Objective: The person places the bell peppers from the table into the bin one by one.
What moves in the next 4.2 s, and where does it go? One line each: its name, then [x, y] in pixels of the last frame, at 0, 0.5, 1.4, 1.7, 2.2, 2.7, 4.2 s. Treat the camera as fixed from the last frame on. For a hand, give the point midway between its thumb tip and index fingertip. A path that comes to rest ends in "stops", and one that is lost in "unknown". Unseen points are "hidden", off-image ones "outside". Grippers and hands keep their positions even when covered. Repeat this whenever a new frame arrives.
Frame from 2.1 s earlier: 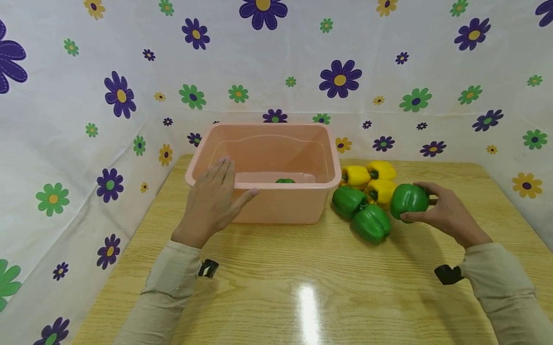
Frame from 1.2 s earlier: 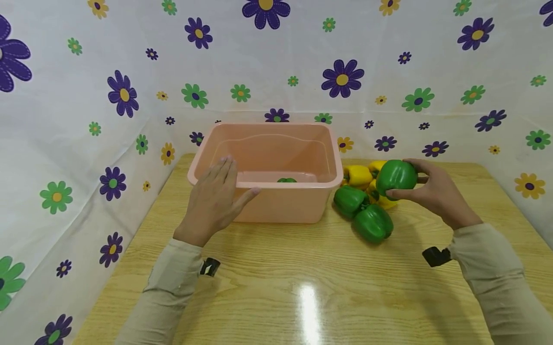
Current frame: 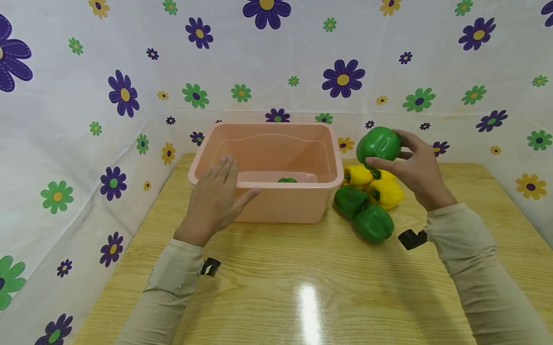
green bell pepper: [378, 148] [368, 141] [350, 139] [345, 139] [340, 140] [336, 142] [277, 170]
right hand: [364, 146] [354, 140] [337, 138] [332, 139] [327, 141] [323, 143] [344, 137]

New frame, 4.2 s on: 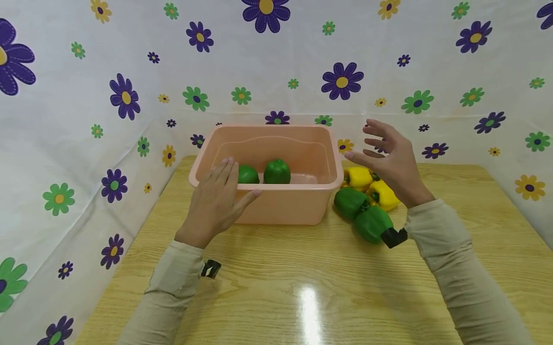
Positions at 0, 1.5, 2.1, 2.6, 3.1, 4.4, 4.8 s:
right hand: [343, 139] [375, 164] [375, 177] [373, 185] [372, 190] stops

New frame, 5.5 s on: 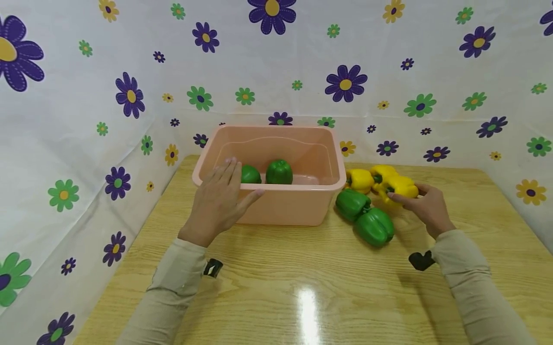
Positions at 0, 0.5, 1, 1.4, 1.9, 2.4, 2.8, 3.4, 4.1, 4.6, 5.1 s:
yellow bell pepper: [401, 189] [402, 179] [395, 165] [387, 159] [374, 151] [358, 146] [350, 147] [345, 147] [340, 148] stops
right hand: [382, 187] [384, 176] [382, 164] [376, 157] [361, 150] [345, 146] [338, 146] [334, 147] [329, 149] stops

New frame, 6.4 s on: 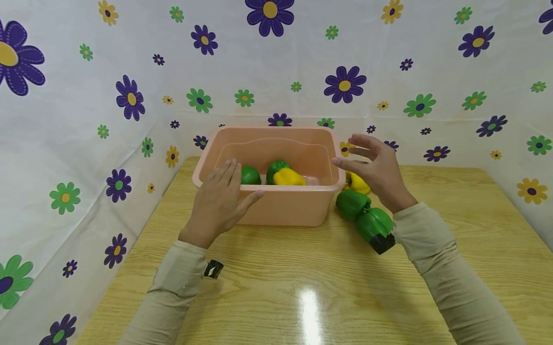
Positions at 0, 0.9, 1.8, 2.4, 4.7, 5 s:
right hand: [330, 150] [351, 150] [365, 171] [364, 190] [357, 217] [357, 219]

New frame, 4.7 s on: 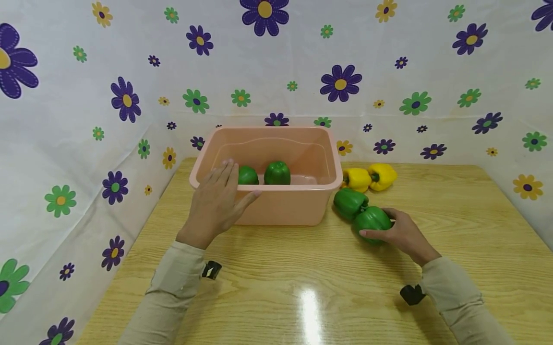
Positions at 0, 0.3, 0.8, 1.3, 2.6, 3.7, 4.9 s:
green bell pepper: [372, 224] [373, 224] [374, 225] [374, 224] [381, 211] [373, 175] [352, 152]
right hand: [355, 216] [355, 217] [355, 218] [356, 217] [362, 206] [355, 171] [336, 150]

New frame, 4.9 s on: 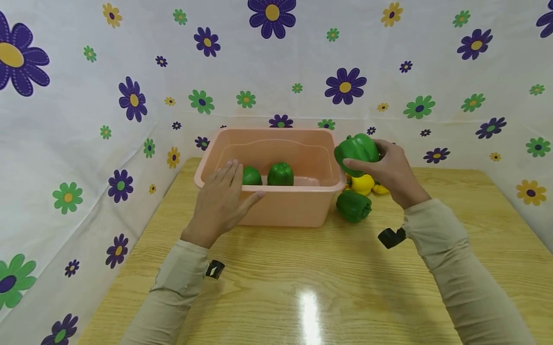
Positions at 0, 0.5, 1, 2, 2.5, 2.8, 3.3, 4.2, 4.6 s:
green bell pepper: [357, 154] [348, 151] [342, 148] [335, 150] [334, 151] [333, 150] hidden hidden hidden
right hand: [341, 152] [333, 148] [328, 147] [321, 149] [320, 150] [320, 150] [323, 147] [342, 148] [346, 155]

